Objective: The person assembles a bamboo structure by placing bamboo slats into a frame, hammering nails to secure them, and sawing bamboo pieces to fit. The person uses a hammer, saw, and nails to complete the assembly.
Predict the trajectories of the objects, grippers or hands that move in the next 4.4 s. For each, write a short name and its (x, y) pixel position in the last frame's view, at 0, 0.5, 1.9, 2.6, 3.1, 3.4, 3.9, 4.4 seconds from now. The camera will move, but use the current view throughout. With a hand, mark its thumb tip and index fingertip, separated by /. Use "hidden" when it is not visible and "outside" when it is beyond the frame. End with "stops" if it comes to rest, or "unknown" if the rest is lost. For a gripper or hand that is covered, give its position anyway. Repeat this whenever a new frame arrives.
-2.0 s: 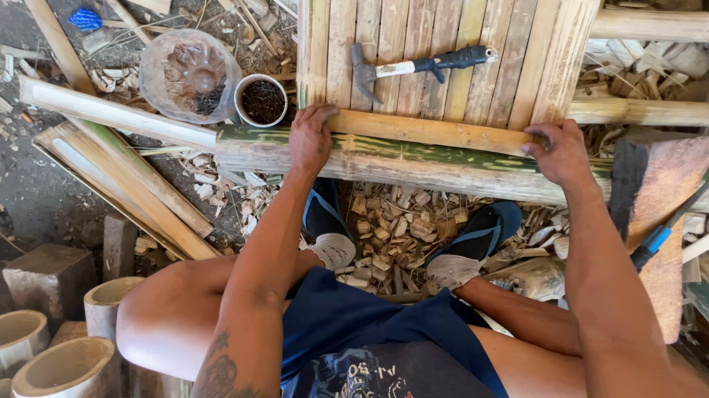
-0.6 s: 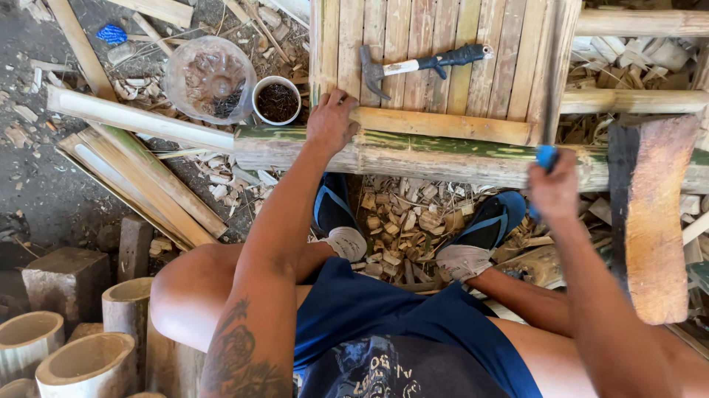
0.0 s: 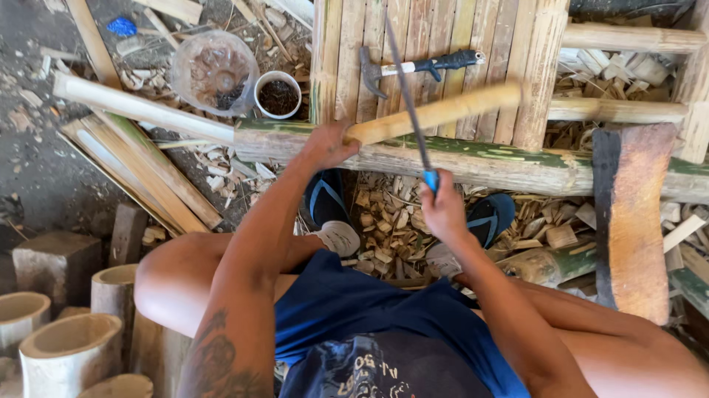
flat yellow bamboo slat: (430, 114) (403, 107) (414, 127) (546, 114) (553, 116) (557, 116) (537, 125) (508, 158)
machete with blue handle: (414, 122) (322, 137) (381, 127) (680, 140) outside outside (673, 111) (616, 113)
left hand: (357, 145)/(349, 133) (352, 168)/(357, 174) (333, 159)/(339, 151) (512, 133)/(507, 128) (521, 132)/(513, 132) (521, 133)/(520, 131) (517, 125)/(515, 126) (522, 150)/(519, 140)
right hand: (424, 187)/(430, 182) (370, 191)/(375, 174) (413, 190)/(420, 176) (581, 221)/(620, 195) (596, 203)/(623, 185) (597, 200)/(611, 187) (579, 188)/(591, 172) (543, 186)/(546, 182)

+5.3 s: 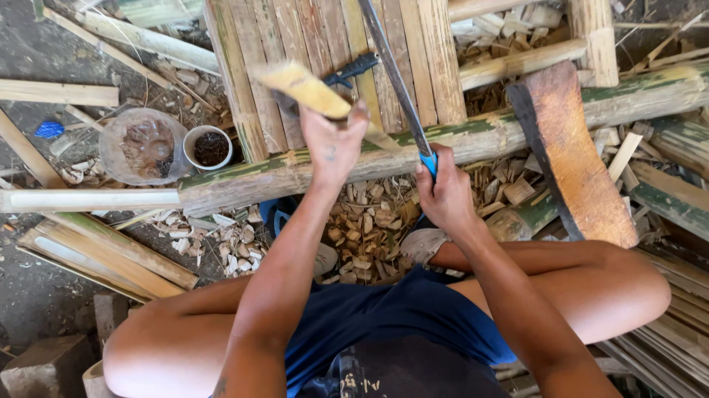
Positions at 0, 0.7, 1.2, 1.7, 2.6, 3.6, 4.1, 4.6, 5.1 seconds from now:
flat yellow bamboo slat: (338, 108) (362, 74) (366, 71) (374, 77) (353, 146) (385, 92) (492, 216) (501, 220) (490, 220)
machete with blue handle: (405, 103) (397, 119) (406, 103) (430, 100) (410, 104) (432, 67) (631, 171) (605, 144) (596, 147)
left hand: (358, 108)/(339, 91) (383, 82)/(362, 58) (388, 73)/(371, 53) (404, 98)/(371, 70) (354, 150)/(351, 127) (358, 88)/(353, 76) (571, 187)/(552, 176) (573, 172)/(554, 190) (562, 175)/(547, 190)
right hand: (421, 168)/(430, 154) (410, 164)/(421, 161) (415, 158)/(422, 156) (426, 163)/(430, 162) (405, 159)/(412, 152) (475, 121)/(481, 103) (587, 211)/(606, 207) (565, 183)/(574, 185) (564, 184)/(571, 185)

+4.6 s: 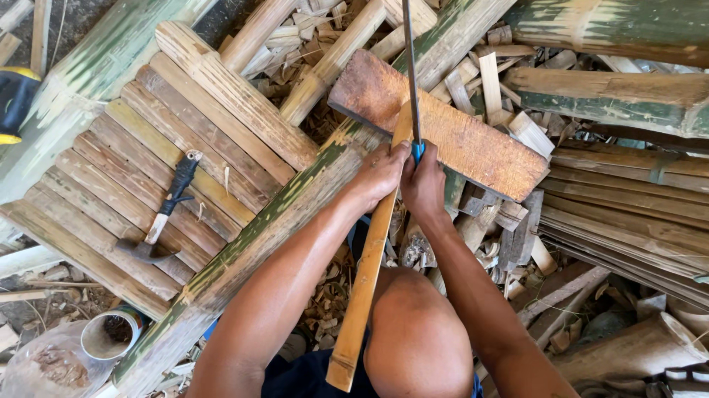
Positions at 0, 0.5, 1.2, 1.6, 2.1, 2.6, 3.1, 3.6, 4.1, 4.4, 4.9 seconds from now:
flat yellow bamboo slat: (379, 227) (372, 230) (348, 235) (346, 229) (327, 236) (366, 231) (354, 230) (340, 235) (334, 234) (331, 237) (322, 229)
machete with blue handle: (413, 94) (410, 99) (390, 94) (388, 82) (382, 99) (389, 94) (396, 91) (417, 99) (389, 94) (404, 101) (397, 97)
left hand: (403, 144)/(407, 161) (400, 148)/(402, 163) (382, 150)/(381, 161) (380, 142)/(372, 142) (375, 155)/(359, 143) (379, 140)/(387, 158) (378, 143)/(381, 153) (373, 152)/(376, 155) (375, 156)/(368, 146) (374, 156)/(369, 143) (371, 161)/(357, 146)
right hand: (408, 153)/(418, 148) (409, 152)/(417, 147) (402, 162)/(409, 152) (393, 142)/(404, 133) (392, 150)/(402, 143) (399, 161)/(409, 145) (400, 158)/(408, 148) stops

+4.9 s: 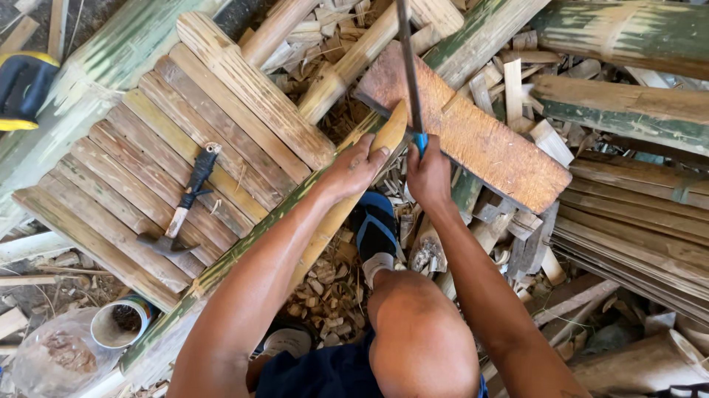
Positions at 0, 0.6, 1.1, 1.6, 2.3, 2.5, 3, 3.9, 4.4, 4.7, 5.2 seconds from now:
flat yellow bamboo slat: (333, 219) (322, 212) (286, 184) (246, 113) (266, 206) (255, 214) (244, 229) (242, 229) (237, 230) (236, 236) (242, 220)
machete with blue handle: (413, 88) (423, 88) (401, 81) (409, 108) (305, 99) (300, 97) (308, 91) (302, 101) (295, 111) (321, 116) (396, 123)
left hand: (385, 153)/(371, 138) (377, 159)/(356, 135) (347, 150)/(348, 114) (328, 118)/(346, 90) (220, 242)/(236, 241) (239, 253)/(227, 248) (222, 260)/(208, 251) (297, 192)/(279, 171) (299, 186)/(284, 165) (301, 188)/(280, 169) (276, 210)/(247, 192)
right hand: (413, 147)/(422, 142) (413, 149)/(426, 140) (403, 146)/(413, 133) (420, 153)/(426, 152) (322, 159)/(321, 143) (324, 156)/(317, 137) (328, 147)/(327, 132) (326, 152)/(327, 140) (312, 159)/(315, 148) (346, 175)/(348, 167) (408, 189)/(418, 188)

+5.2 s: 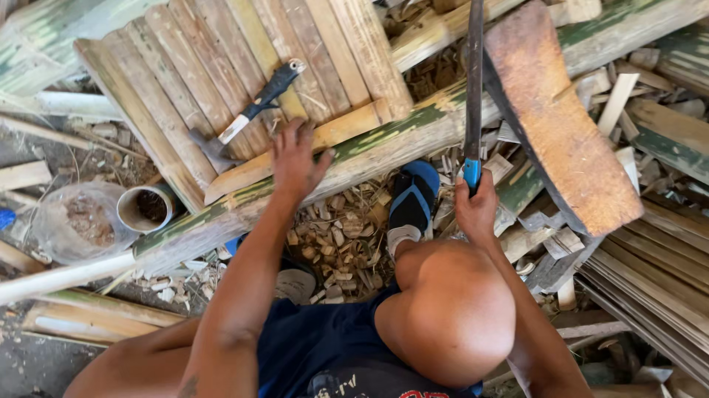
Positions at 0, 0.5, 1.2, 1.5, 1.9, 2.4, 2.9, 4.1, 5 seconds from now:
flat yellow bamboo slat: (295, 151) (367, 62) (451, 25) (432, 27) (433, 27) (416, 25) (413, 22) (287, 160) (293, 164)
machete with blue handle: (473, 111) (548, 100) (533, 72) (560, 108) (640, 83) (634, 104) (561, 116) (528, 96) (519, 123)
left hand: (329, 155)/(309, 128) (429, 78)/(451, 69) (473, 72)/(475, 63) (470, 74)/(470, 61) (465, 76)/(463, 66) (459, 76)/(482, 57) (463, 87)/(473, 69) (326, 150)/(318, 128) (314, 162)/(305, 140)
right hand: (459, 178)/(469, 181) (517, 164)/(536, 153) (528, 132)/(527, 138) (529, 134)/(539, 136) (572, 151)/(577, 145) (552, 160)/(563, 156) (510, 163)/(523, 161) (498, 150)/(514, 146) (523, 152)/(545, 147)

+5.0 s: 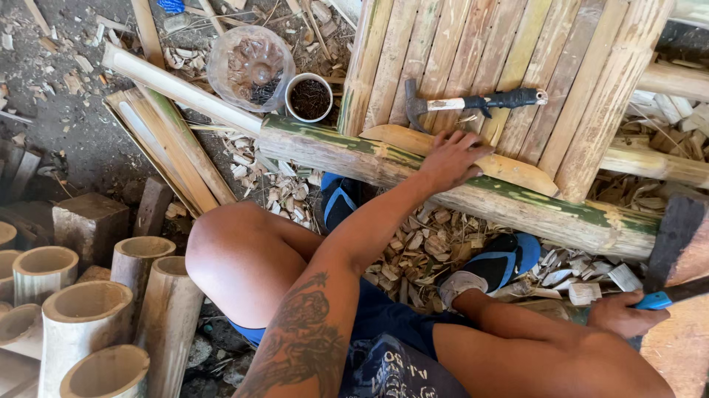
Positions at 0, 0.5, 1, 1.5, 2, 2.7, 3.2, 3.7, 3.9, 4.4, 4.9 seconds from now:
flat yellow bamboo slat: (460, 158) (467, 157) (499, 172) outside outside outside outside outside outside outside (696, 159)
machete with blue handle: (689, 290) outside outside outside outside outside outside outside outside outside outside
left hand: (480, 173)/(491, 148) (486, 173)/(495, 152) (514, 184)/(529, 164) outside outside outside outside outside outside outside (701, 216)/(690, 205)
right hand: (669, 316)/(692, 328) (648, 298)/(661, 307) (650, 304)/(658, 310) outside outside outside (702, 312)/outside (684, 305)/(702, 314) (697, 327)/outside outside (676, 330)/(698, 342)

